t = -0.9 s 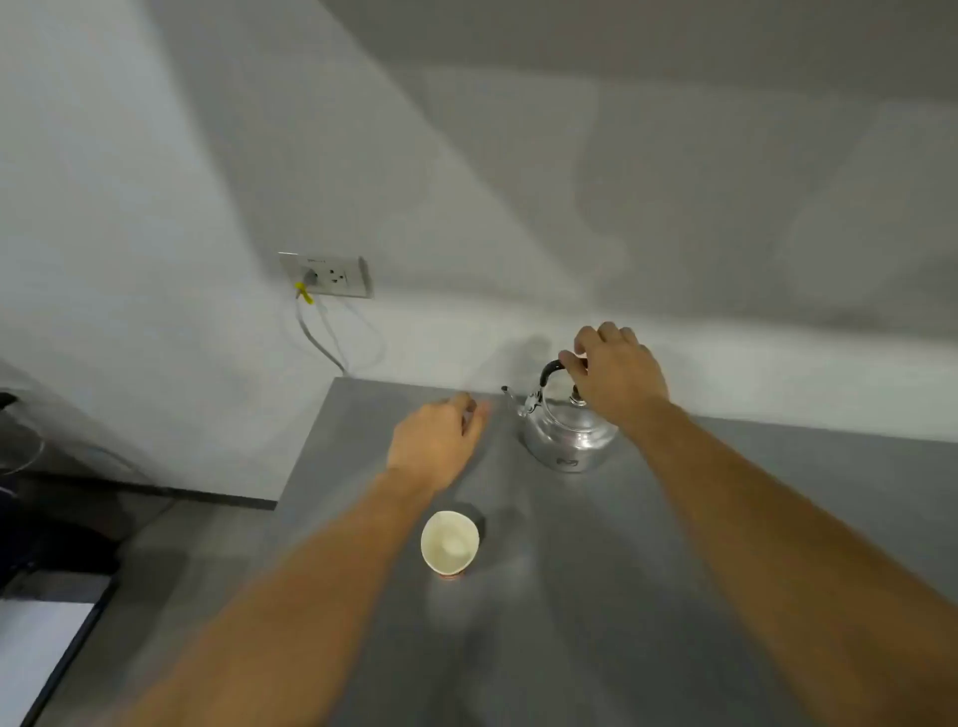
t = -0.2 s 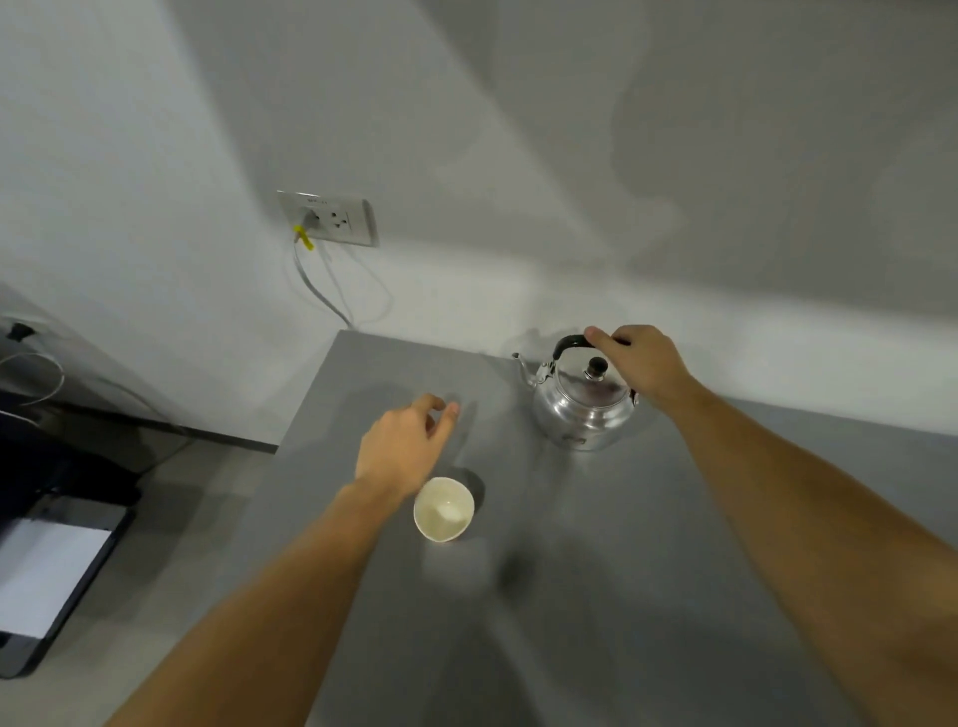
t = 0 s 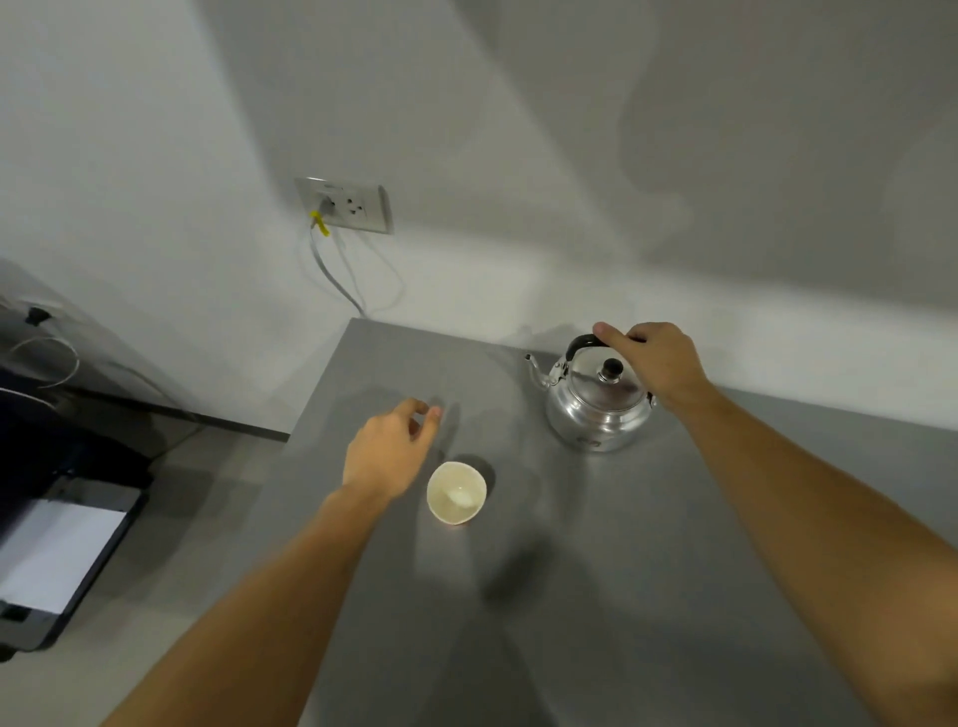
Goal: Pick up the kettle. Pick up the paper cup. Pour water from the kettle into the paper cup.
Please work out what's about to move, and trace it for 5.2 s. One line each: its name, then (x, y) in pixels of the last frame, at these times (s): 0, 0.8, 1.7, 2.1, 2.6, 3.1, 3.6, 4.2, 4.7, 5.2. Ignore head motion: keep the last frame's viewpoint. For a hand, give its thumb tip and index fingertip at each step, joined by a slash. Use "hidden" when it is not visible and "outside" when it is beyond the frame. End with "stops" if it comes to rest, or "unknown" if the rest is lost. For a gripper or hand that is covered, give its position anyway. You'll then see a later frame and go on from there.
silver metal kettle with black handle: (597, 402) (579, 490) (577, 482) (576, 474) (587, 468) (583, 462) (587, 463) (584, 463) (584, 473) (580, 518)
paper cup: (457, 493) (455, 498) (449, 502) (447, 504) (456, 506) (447, 508) (445, 510) (442, 514) stops
left hand: (435, 407)/(425, 413) (439, 541)/(434, 487) (482, 524)/(460, 479) (481, 524)/(461, 481) (490, 526)/(469, 481) (482, 523)/(461, 476) stops
right hand: (598, 324)/(625, 364) (526, 409)/(581, 434) (476, 438)/(522, 438) (466, 442)/(516, 451) (475, 445)/(521, 452) (469, 439)/(512, 443) (468, 437)/(512, 441) (464, 435)/(510, 439) (474, 434)/(523, 442) (539, 435)/(590, 462)

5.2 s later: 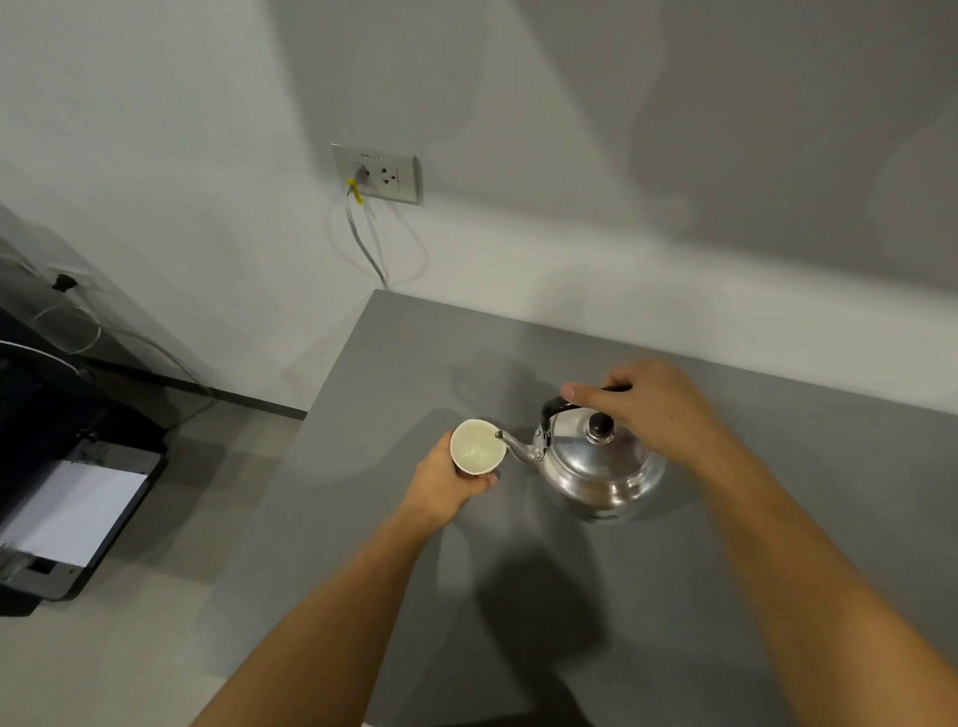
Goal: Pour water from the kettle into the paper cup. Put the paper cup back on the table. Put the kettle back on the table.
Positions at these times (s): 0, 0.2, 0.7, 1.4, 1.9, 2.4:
silver metal kettle with black handle: (600, 460) (597, 466) (613, 476) (656, 371) (634, 354) (637, 352)
paper cup: (477, 448) (479, 451) (498, 468) (577, 361) stops
left hand: (499, 481)/(478, 439) (499, 482)/(478, 439) (480, 494)/(461, 449) (490, 342)/(489, 355) (501, 345)/(498, 356) (502, 347)/(500, 356)
right hand: (564, 385)/(609, 414) (585, 396)/(621, 426) (632, 402)/(667, 445) (698, 289)/(708, 335) (656, 280)/(658, 316) (657, 278)/(662, 312)

